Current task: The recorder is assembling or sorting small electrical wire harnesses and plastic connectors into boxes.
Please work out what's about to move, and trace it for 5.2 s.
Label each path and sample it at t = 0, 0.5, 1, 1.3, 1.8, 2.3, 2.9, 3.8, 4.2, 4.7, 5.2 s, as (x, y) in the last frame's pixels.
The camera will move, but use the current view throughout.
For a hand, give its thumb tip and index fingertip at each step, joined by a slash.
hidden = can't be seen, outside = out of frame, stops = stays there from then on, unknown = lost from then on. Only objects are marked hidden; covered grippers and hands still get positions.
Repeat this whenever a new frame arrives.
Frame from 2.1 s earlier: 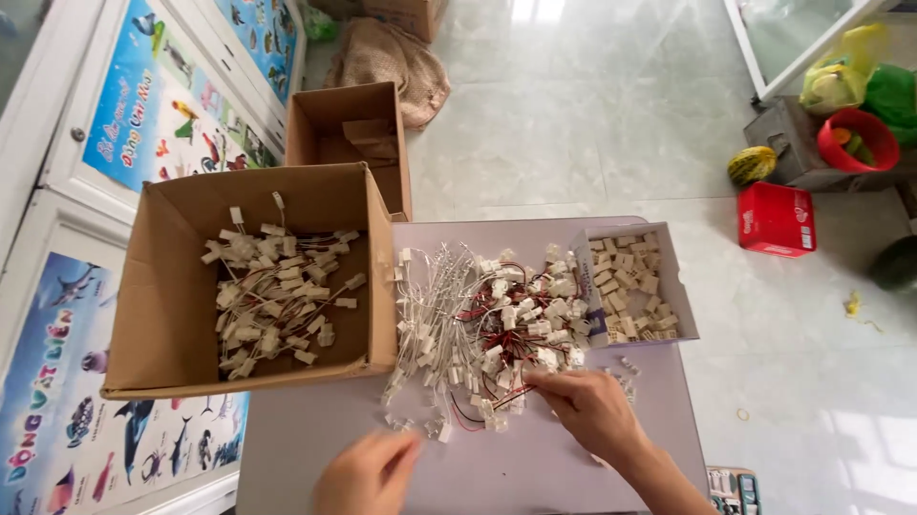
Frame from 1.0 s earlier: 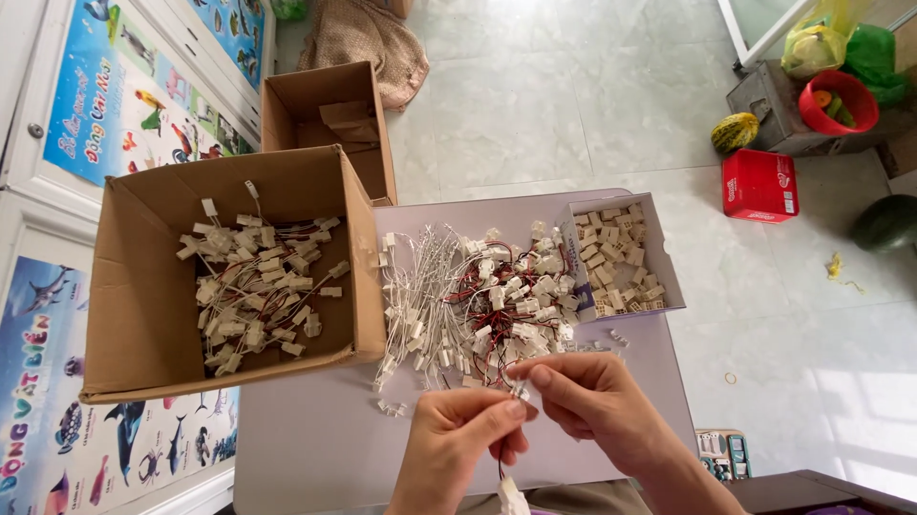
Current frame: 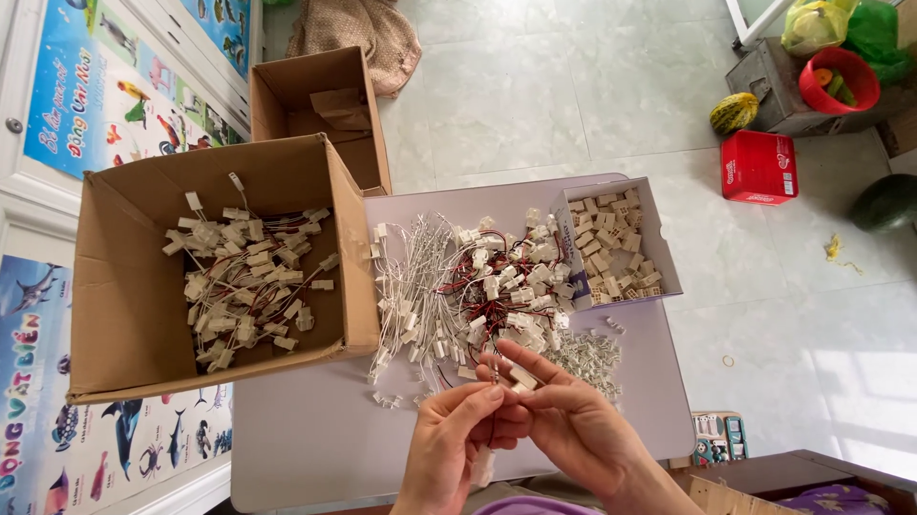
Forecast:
red and black wire harness with white plug: (489, 436) (517, 417) (523, 415) (522, 413) (520, 410) (528, 420) (537, 419) (610, 406) (563, 391) (540, 404) (514, 419)
beige plastic connector housing: (523, 378) (538, 375) (543, 380) (538, 382) (528, 394) (535, 399) (545, 409) (635, 400) (616, 400) (591, 400) (562, 400)
left hand: (488, 392)/(511, 397) (513, 429)/(520, 445) (519, 427)/(521, 450) (518, 429)/(517, 450) (515, 415)/(517, 438) (518, 421)/(517, 444) (530, 420)/(530, 441) (627, 344)/(626, 337) (597, 377)/(593, 370) (580, 402)/(573, 399) (560, 416)/(561, 396)
right hand: (530, 396)/(499, 349) (556, 369)/(526, 353) (561, 372)/(531, 363) (556, 377)/(527, 367) (536, 396)/(511, 386) (544, 407)/(517, 393) (560, 414)/(534, 391) (650, 387)/(628, 385) (606, 380)/(592, 379) (589, 393)/(578, 397) (580, 391)/(572, 394)

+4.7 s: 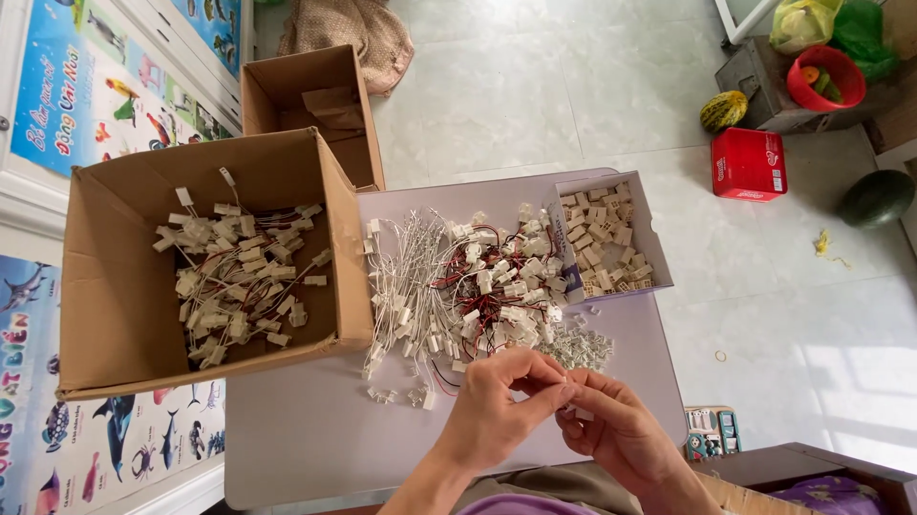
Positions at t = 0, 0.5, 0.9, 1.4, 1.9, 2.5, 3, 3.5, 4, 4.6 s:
red and black wire harness with white plug: (530, 397) (505, 412) (505, 422) (511, 432) (517, 441) (466, 460) (483, 464) (531, 421) (538, 419) (532, 400)
beige plastic connector housing: (581, 392) (553, 392) (554, 393) (549, 398) (548, 421) hidden hidden hidden hidden (548, 381)
white wire harness with white plug: hidden hidden (429, 389) (429, 389) (435, 400) (455, 425) (453, 394) (471, 447) (487, 464) (505, 440)
left hand: (568, 392)/(562, 390) (549, 407)/(550, 387) (550, 408)/(549, 385) (544, 411)/(541, 389) (457, 393)/(460, 387) (459, 425)/(447, 421) (439, 354)/(452, 350) (494, 397)/(518, 416) (512, 406)/(532, 422) (510, 411)/(529, 432)
right hand: (579, 385)/(568, 389) (570, 383)/(562, 387) (576, 380)/(571, 389) (565, 385)/(564, 393) (549, 400)/(545, 408) (466, 405)/(461, 419) (475, 419)/(472, 426) (539, 355)/(519, 361) (537, 364)/(523, 370) (551, 351)/(533, 361)

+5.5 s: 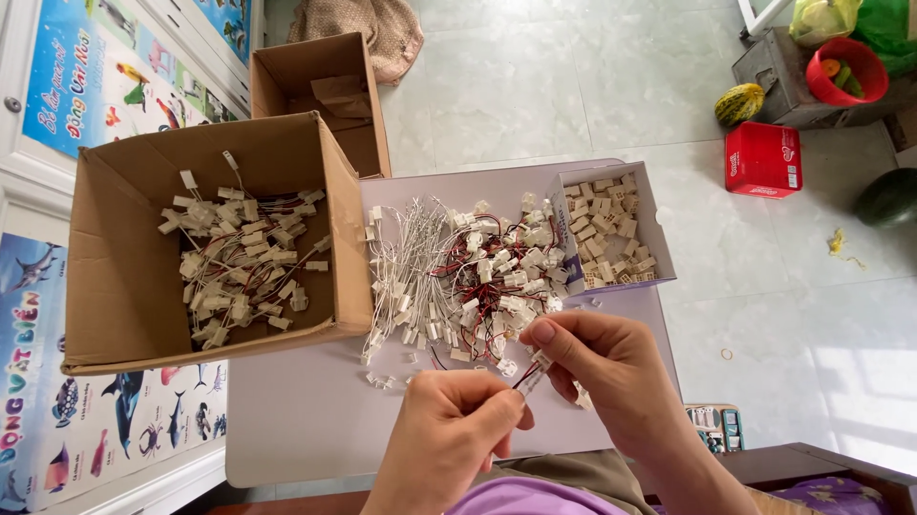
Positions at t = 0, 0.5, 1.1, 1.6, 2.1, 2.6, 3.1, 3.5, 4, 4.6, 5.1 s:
red and black wire harness with white plug: (523, 379) (521, 375) (509, 395) (500, 409) (485, 403) hidden hidden hidden hidden hidden hidden
beige plastic connector housing: (540, 359) (535, 361) (503, 363) (508, 371) (510, 380) (498, 370) (501, 370) (504, 372) (510, 372) hidden hidden
white wire harness with white plug: (529, 383) (524, 379) (479, 394) (449, 403) (442, 426) hidden hidden hidden hidden hidden hidden
left hand: (515, 397)/(523, 425) (512, 388)/(524, 419) (511, 384)/(507, 415) (375, 370)/(376, 368) (373, 380)/(369, 370) (485, 391)/(480, 379) (492, 380)/(488, 334) (500, 382)/(495, 333) (504, 383)/(507, 359) (465, 290)/(462, 287) (510, 313)/(492, 302)
right hand: (544, 330)/(528, 342) (537, 338)/(523, 339) (515, 355)/(507, 350) (516, 362)/(506, 376) (510, 351)/(500, 384) (504, 353)/(510, 355) (512, 354)/(520, 363) (515, 358)/(522, 367) (520, 353)/(526, 371) (526, 377)/(518, 350) (531, 284)/(529, 254)

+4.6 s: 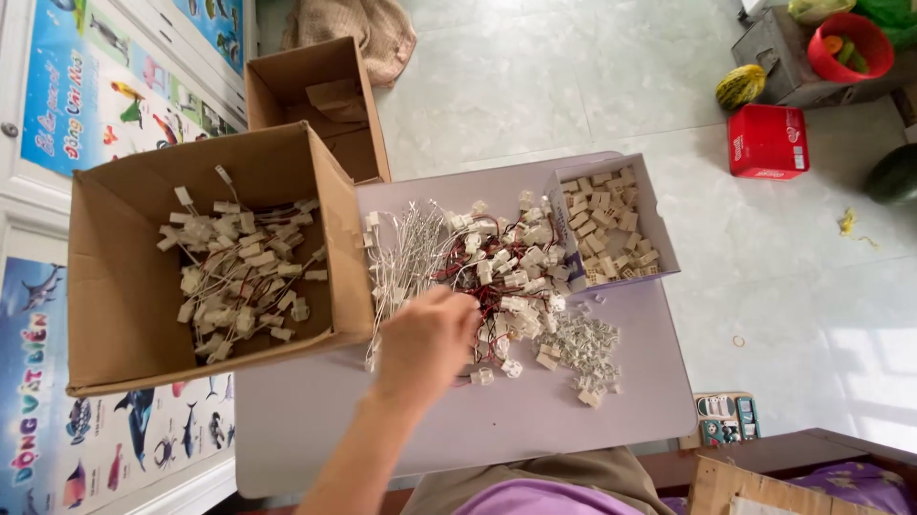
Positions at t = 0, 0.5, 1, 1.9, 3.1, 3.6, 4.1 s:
red and black wire harness with white plug: hidden (494, 316) (522, 337) (542, 370) (531, 402) (535, 397) (520, 389)
beige plastic connector housing: (590, 398) (590, 398) (590, 398) (590, 398) (550, 377) (549, 373) (529, 380)
left hand: (464, 305)/(461, 302) (511, 325)/(492, 315) (507, 339)/(513, 340) (532, 375)/(547, 380) (518, 408)/(525, 424) (520, 404)/(527, 421) (514, 392)/(515, 409)
right hand: (529, 396)/(520, 366) (529, 301)/(526, 268) (528, 353)/(530, 379) (563, 357)/(546, 355) (565, 375)/(537, 353) (575, 360)/(544, 350) (549, 375)/(530, 362)

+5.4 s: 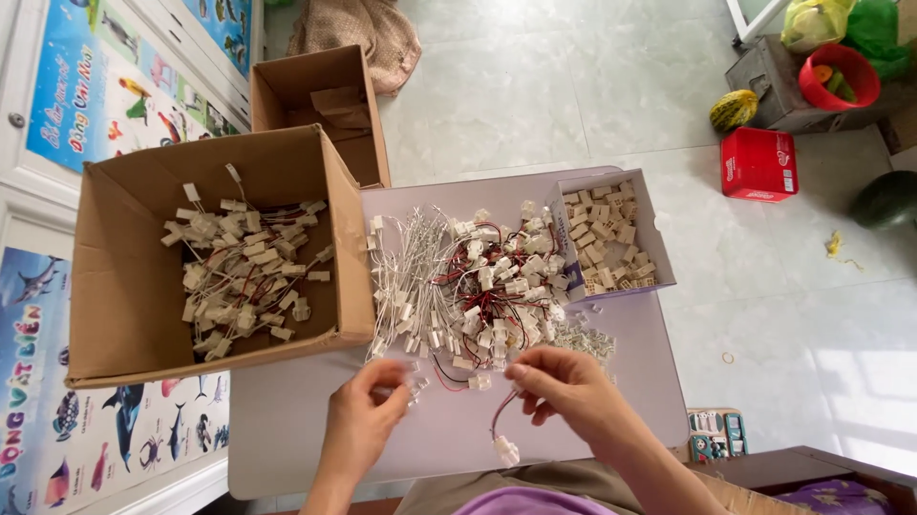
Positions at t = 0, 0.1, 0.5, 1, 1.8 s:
red and black wire harness with white plug: (499, 426) (480, 434) (510, 449) (484, 397) hidden
beige plastic connector housing: (517, 383) (496, 384) (519, 390) (507, 376) (509, 376)
small clear plastic clip: (414, 381) (466, 364) (509, 373) stops
left hand: (411, 383)/(409, 371) (453, 371)/(456, 356) (507, 379)/(507, 358) (499, 392)/(491, 374) (504, 392)/(495, 367)
right hand: (518, 365)/(511, 374) (500, 370)/(494, 385) (525, 366)/(510, 372) (523, 359)/(515, 359) (527, 360)/(522, 364)

